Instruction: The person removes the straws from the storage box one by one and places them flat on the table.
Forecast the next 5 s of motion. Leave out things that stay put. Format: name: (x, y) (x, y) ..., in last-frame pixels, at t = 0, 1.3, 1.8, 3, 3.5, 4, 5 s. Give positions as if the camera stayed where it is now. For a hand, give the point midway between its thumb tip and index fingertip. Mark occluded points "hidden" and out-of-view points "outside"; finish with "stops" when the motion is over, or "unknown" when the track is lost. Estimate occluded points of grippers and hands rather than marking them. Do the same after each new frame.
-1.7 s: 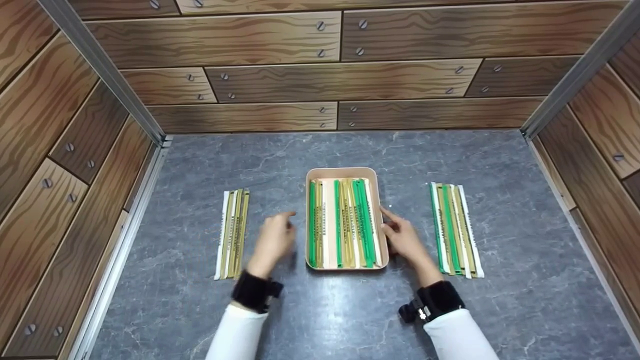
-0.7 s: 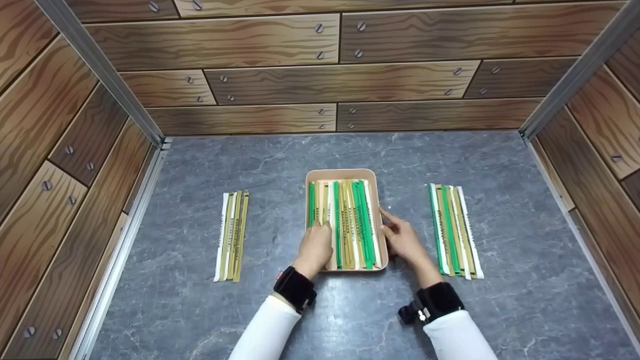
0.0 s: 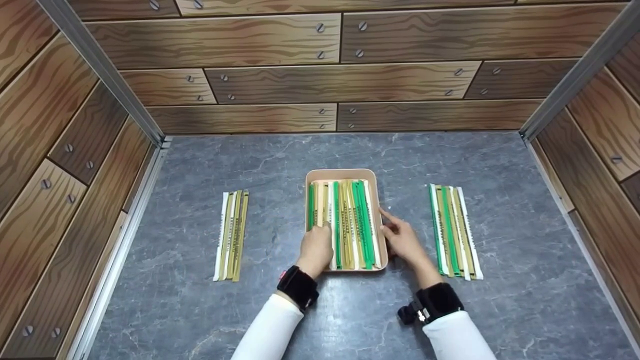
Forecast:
gold paper-wrapped straw: (325, 223) (275, 204) (250, 221) (247, 231) stops
green paper-wrapped straw: (312, 222) (312, 222) (312, 222) (312, 222) (312, 222) (316, 223) (325, 223)
left hand: (335, 240) (285, 225) (258, 235) (305, 233) (344, 234) (341, 235) (334, 237)

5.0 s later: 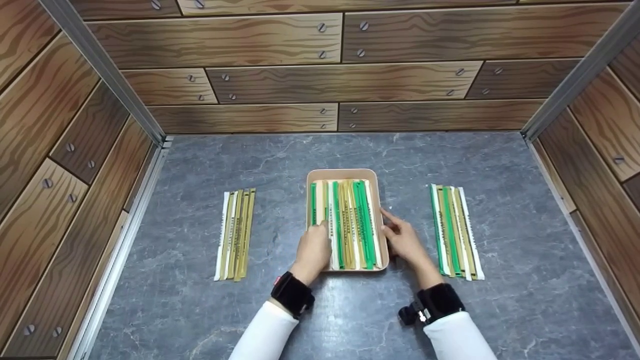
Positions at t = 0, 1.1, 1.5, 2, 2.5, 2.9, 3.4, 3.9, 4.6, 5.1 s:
green paper-wrapped straw: (326, 223) (255, 215) (237, 228) stops
gold paper-wrapped straw: (322, 224) (322, 224) (322, 224) (322, 224) (322, 224) (322, 224) (326, 223) (326, 223) (327, 223) (328, 211)
left hand: (335, 237) (260, 234) (245, 241) (246, 245) (267, 233) (324, 231) (338, 235) (336, 238) (336, 237) (333, 230)

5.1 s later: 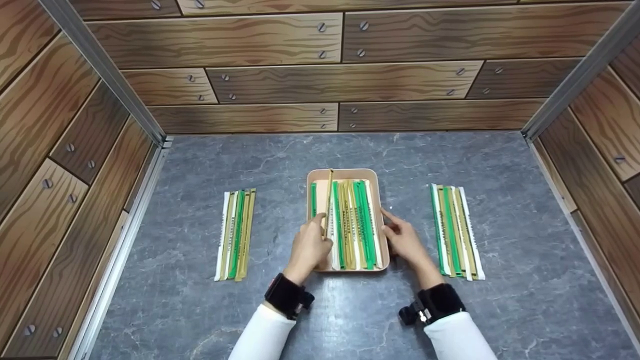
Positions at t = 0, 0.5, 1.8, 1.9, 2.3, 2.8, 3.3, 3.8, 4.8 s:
gold paper-wrapped straw: (328, 211) (294, 200) (239, 230) stops
left hand: (333, 230) (301, 220) (246, 241) (245, 242) (245, 241) (282, 231) (313, 217) (318, 214) (318, 215)
right hand: (389, 221) (388, 222) (388, 221) (389, 222) (389, 222) (389, 222) (389, 221) (389, 221) (375, 225)

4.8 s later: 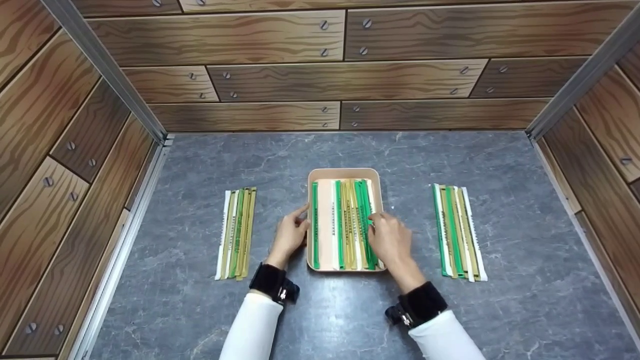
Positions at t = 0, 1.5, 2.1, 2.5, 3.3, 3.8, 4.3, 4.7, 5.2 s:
gold paper-wrapped straw: (357, 223) (353, 205) (418, 202) (448, 225) (449, 230) stops
green paper-wrapped straw: (363, 223) (363, 223) (363, 223) (363, 223) (363, 223) (363, 223) (356, 222) (358, 225) (388, 217)
right hand: (377, 225) (371, 233) (431, 230) (458, 244) (425, 232) (367, 237) (367, 235) (366, 234) (396, 219)

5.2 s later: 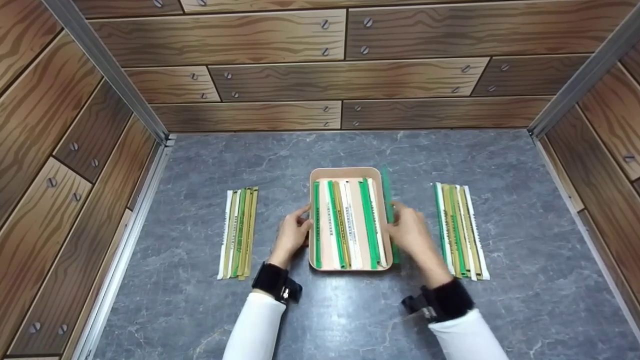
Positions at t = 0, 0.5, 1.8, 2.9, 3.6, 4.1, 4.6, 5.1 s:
green paper-wrapped straw: (390, 216) (457, 221) (458, 230) stops
white paper-wrapped straw: (378, 222) (378, 222) (378, 222) (364, 220) (369, 214) (414, 207) (470, 225) (471, 230)
right hand: (398, 218) (460, 223) (418, 223) (372, 236) (377, 220) (423, 215) (473, 231) (475, 232)

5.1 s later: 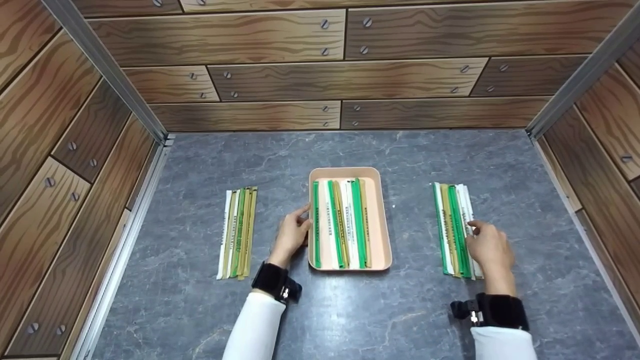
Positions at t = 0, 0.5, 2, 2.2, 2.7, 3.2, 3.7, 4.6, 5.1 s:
gold paper-wrapped straw: (366, 223) (366, 223) (360, 221) (360, 221) (363, 220) (414, 214) (460, 222) (454, 228) (454, 228)
right hand: (474, 232) (429, 223) (369, 235) (369, 233) (374, 227) (423, 219) (466, 226) (448, 225) (376, 227)

